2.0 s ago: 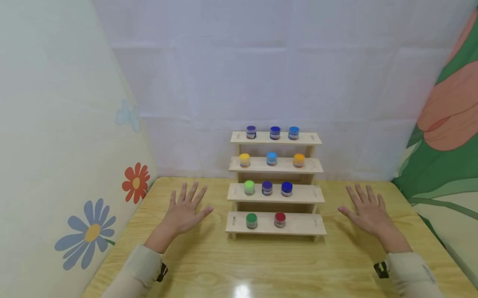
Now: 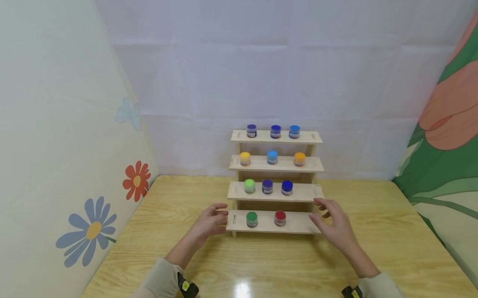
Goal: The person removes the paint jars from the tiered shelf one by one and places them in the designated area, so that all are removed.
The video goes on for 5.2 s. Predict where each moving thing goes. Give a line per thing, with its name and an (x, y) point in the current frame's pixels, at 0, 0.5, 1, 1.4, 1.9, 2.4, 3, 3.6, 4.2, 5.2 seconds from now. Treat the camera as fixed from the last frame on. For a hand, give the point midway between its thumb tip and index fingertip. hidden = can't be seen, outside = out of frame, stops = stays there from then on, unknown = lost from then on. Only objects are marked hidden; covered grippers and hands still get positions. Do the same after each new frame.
red paint jar: (280, 218) (280, 218) (280, 218) (280, 218) (280, 218) (280, 217) (283, 217) (305, 216) (326, 216) (337, 202)
right hand: (296, 205) (286, 208) (278, 210) (273, 211) (267, 212) (262, 214) (264, 214) (285, 215) (305, 213) (316, 199)

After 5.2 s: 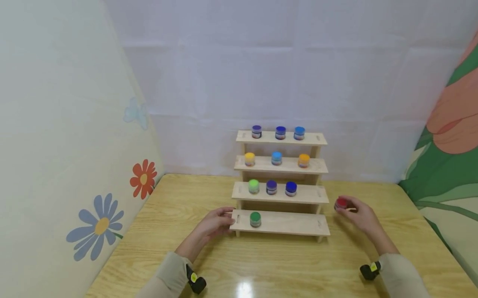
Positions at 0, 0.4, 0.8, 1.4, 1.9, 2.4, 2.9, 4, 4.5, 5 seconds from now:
right hand: (320, 200) (318, 197) (318, 198) (317, 198) (324, 191) (318, 199) (299, 209) (261, 213) (249, 214) (242, 214)

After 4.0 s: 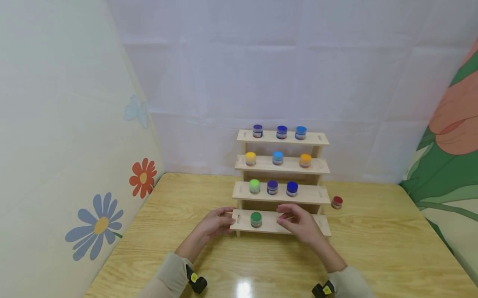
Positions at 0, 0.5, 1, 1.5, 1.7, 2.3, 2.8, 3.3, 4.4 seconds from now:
dark green paint jar: (256, 219) (256, 219) (256, 219) (256, 219) (256, 219) (261, 218) (280, 216) (306, 216) (347, 214)
right hand: (262, 213) (249, 214) (242, 214) (238, 217) (238, 217) (243, 216) (262, 214) (286, 212) (326, 210)

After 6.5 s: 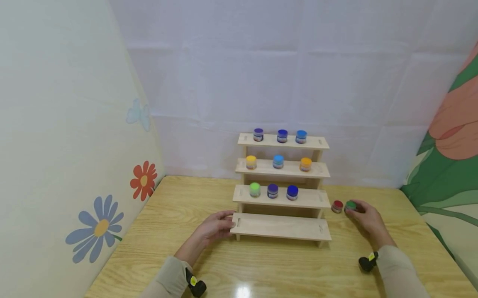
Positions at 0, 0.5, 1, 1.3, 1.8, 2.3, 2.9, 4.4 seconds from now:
dark blue paint jar: (292, 192) (292, 192) (292, 192) (292, 192) (292, 192) (292, 192) (292, 192) (309, 194)
right hand: (331, 204) (332, 202) (330, 189) (320, 187) (302, 188) (288, 186) (279, 185) (290, 190)

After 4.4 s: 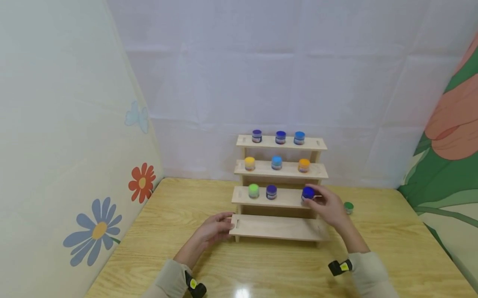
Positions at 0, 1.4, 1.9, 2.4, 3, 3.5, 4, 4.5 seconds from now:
dark blue paint jar: (308, 195) (358, 204) (364, 206) (364, 208) (362, 209) stops
right hand: (289, 191) (340, 200) (346, 202) (346, 204) (345, 205) (343, 203) (343, 205) (350, 197)

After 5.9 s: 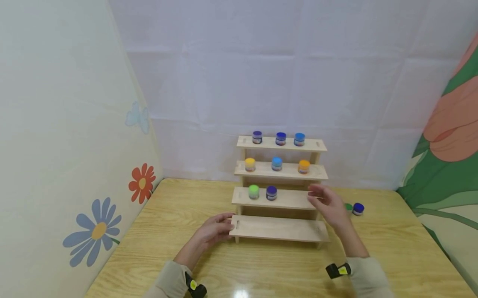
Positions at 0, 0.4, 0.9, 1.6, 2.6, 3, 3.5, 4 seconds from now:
purple paint jar: (271, 193) (271, 193) (271, 193) (271, 193) (272, 192) (279, 192) (294, 197) (315, 203)
right hand: (292, 190) (278, 190) (268, 188) (257, 187) (255, 190) (260, 190) (275, 195) (296, 200)

